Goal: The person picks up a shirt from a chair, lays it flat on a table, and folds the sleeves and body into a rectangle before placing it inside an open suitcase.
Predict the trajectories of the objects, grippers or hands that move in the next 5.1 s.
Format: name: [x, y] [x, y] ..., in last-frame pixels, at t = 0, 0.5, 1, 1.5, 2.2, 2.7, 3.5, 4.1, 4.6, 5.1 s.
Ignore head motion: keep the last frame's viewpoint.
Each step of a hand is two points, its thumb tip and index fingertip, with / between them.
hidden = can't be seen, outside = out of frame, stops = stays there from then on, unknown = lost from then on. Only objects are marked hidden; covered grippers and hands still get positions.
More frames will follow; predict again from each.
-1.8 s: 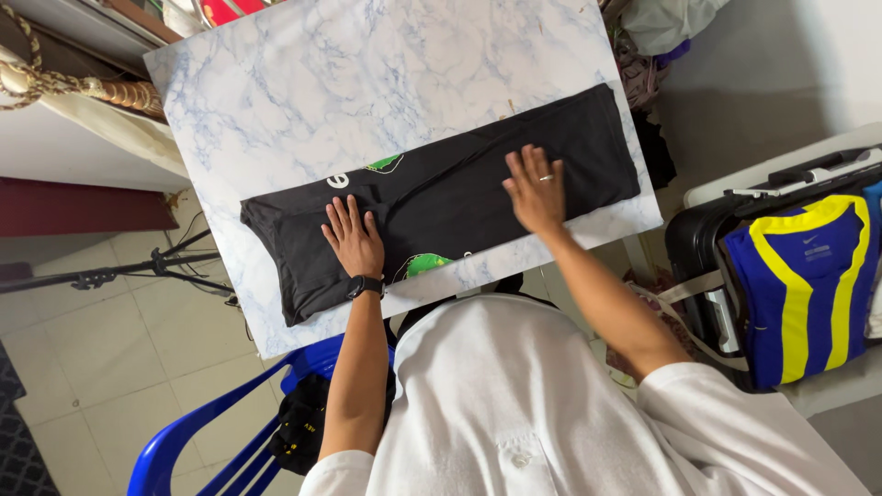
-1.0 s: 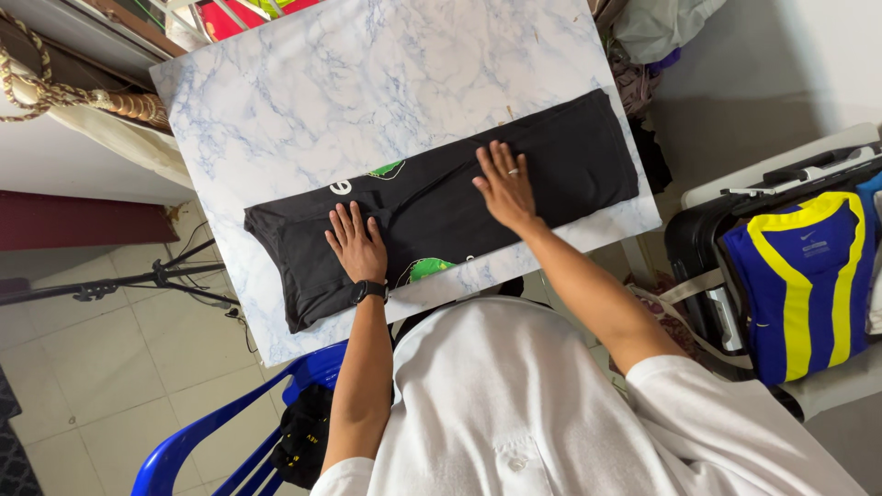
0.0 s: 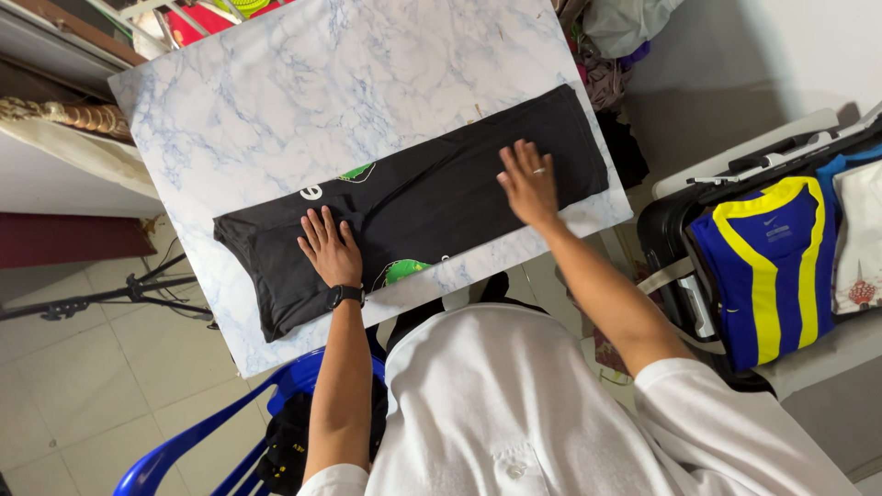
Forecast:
left hand: [343, 223]/[323, 207] [384, 233]/[363, 214] [401, 227]/[380, 210] [405, 221]/[383, 204] stops
right hand: [500, 175]/[506, 149] [562, 145]/[586, 131] [579, 131]/[597, 118] [530, 188]/[527, 149] [518, 189]/[518, 173] [500, 165]/[509, 132] [497, 163]/[502, 132] [509, 152]/[516, 123] [481, 146]/[491, 109] [510, 132]/[522, 100]

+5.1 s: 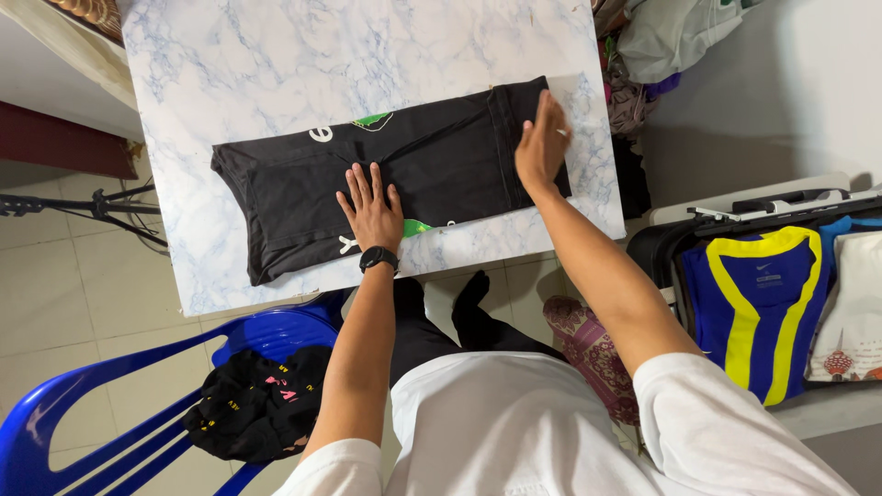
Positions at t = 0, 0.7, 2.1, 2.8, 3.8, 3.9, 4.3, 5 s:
black Green Day T-shirt: [397, 180] [403, 179] [413, 187] [384, 184] [380, 192] [381, 191] [381, 190] [451, 185]
left hand: [391, 187]/[372, 163] [398, 186]/[379, 162] [456, 154]/[459, 149] [333, 150]/[343, 150] [326, 212]/[310, 211] [328, 210]/[322, 215] [313, 219]/[313, 223] [316, 224]/[299, 215]
right hand: [520, 119]/[540, 89] [551, 139]/[564, 141] [454, 215]/[457, 181] [364, 252]/[349, 225] [462, 231]/[479, 203] [466, 229]/[488, 200] [478, 227]/[481, 216] [491, 218]/[486, 204]

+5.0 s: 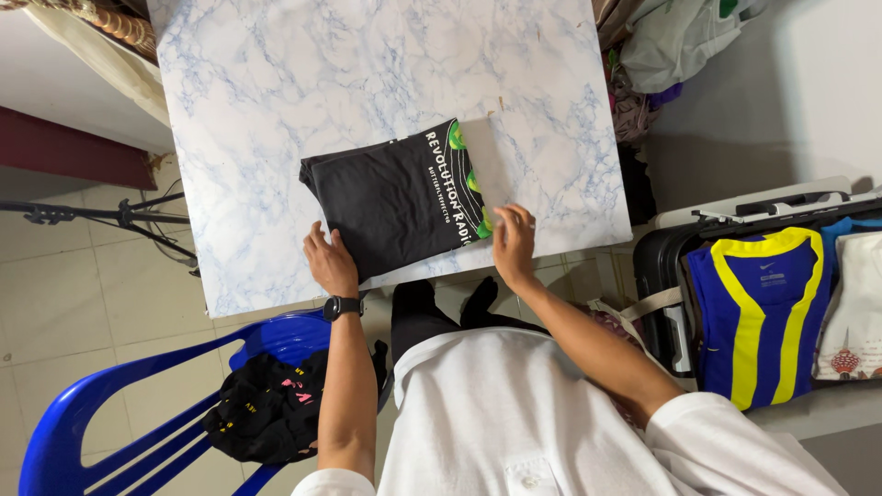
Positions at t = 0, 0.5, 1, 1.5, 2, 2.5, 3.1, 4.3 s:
left hand: [334, 230]/[318, 222] [382, 204]/[363, 183] [434, 197]/[418, 174] [438, 186]/[416, 164] [417, 165]/[393, 147] [416, 161]/[400, 141] [453, 182]/[444, 157] [436, 208]/[420, 182]
right hand: [501, 223]/[497, 209] [431, 209]/[433, 176] [484, 205]/[492, 173] [499, 189]/[521, 163] [505, 157]/[523, 132] [493, 147]/[501, 120] [458, 178]/[460, 152] [483, 194]/[488, 165]

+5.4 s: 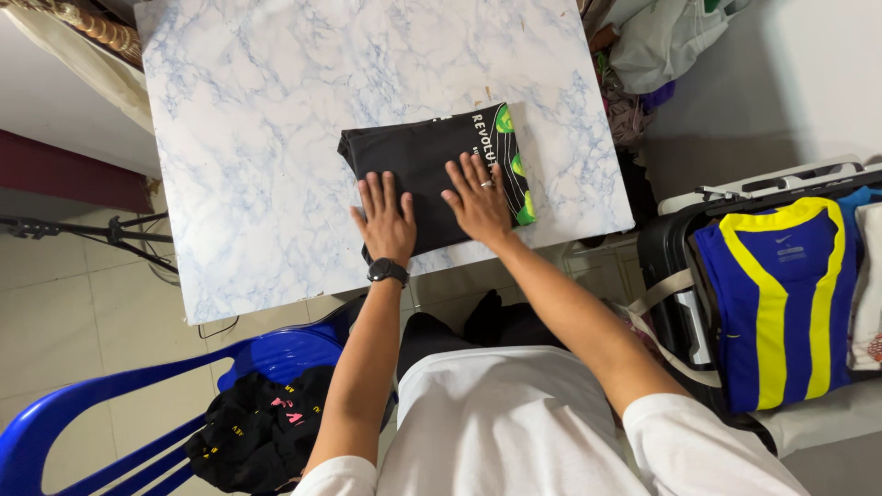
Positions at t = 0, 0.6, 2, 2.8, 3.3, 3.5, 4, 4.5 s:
left hand: [406, 197]/[386, 175] [440, 176]/[432, 152] [361, 151]/[347, 127] [384, 202]/[364, 178] [427, 222]/[415, 196] [398, 214]/[381, 188] [370, 196]/[351, 173] [396, 148]/[390, 122]
right hand: [444, 195]/[449, 163] [443, 170]/[445, 144] [506, 114]/[521, 91] [508, 176]/[523, 156] [466, 218]/[468, 187] [460, 219]/[463, 187] [457, 198]/[461, 178] [433, 147]/[433, 122]

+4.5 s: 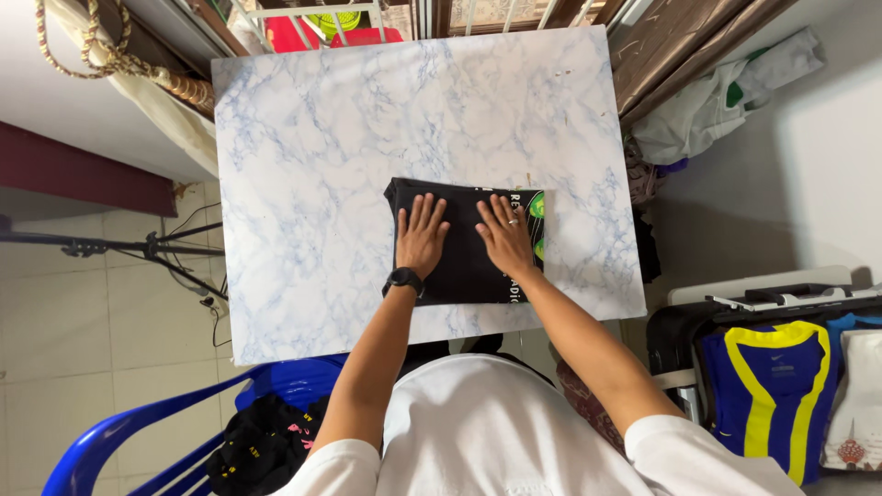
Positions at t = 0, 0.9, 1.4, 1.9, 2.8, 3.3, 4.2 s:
black Green Day T-shirt: [464, 244] [470, 255] [474, 127] [459, 189] [446, 256] stops
left hand: [446, 224]/[442, 200] [422, 209]/[420, 201] [397, 143]/[401, 123] [383, 220]/[379, 213] [392, 268]/[384, 257] [388, 203]/[374, 200] [386, 188]/[382, 186]
right hand: [478, 226]/[480, 202] [516, 205]/[523, 200] [554, 167]/[555, 157] [487, 248]/[482, 245] [510, 284]/[514, 290] [487, 194]/[495, 186] [489, 185]/[496, 178]

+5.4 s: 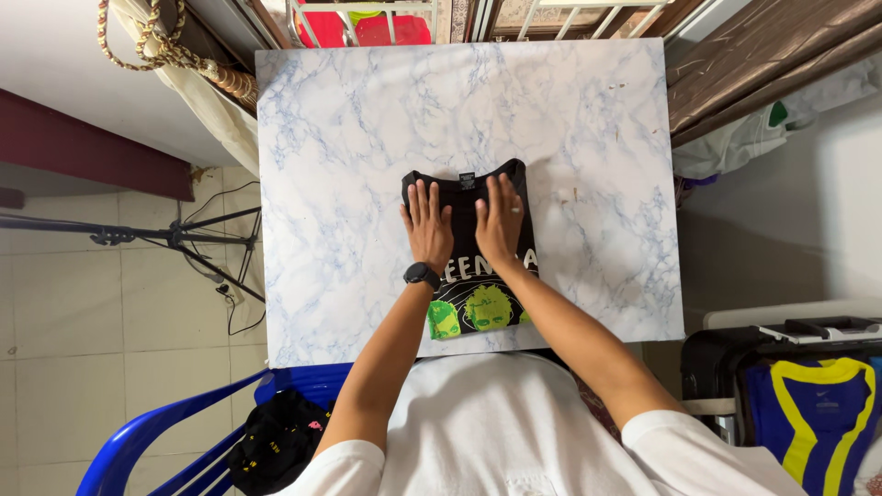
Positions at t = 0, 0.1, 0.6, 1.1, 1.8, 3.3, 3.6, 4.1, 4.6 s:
left hand: [447, 207]/[432, 182] [450, 208]/[435, 182] [448, 207]/[434, 183] [449, 210]/[435, 186] [458, 233]/[449, 207] [453, 280]/[445, 256] [466, 287]/[457, 263] [468, 298]/[458, 271] [464, 304]/[450, 279]
right hand: [481, 200]/[493, 177] [473, 210]/[484, 183] [487, 201]/[501, 174] [487, 190]/[497, 164] [485, 228]/[501, 200] [484, 288]/[482, 262] [487, 285]/[492, 261] [491, 296]/[490, 267] [505, 288]/[517, 261]

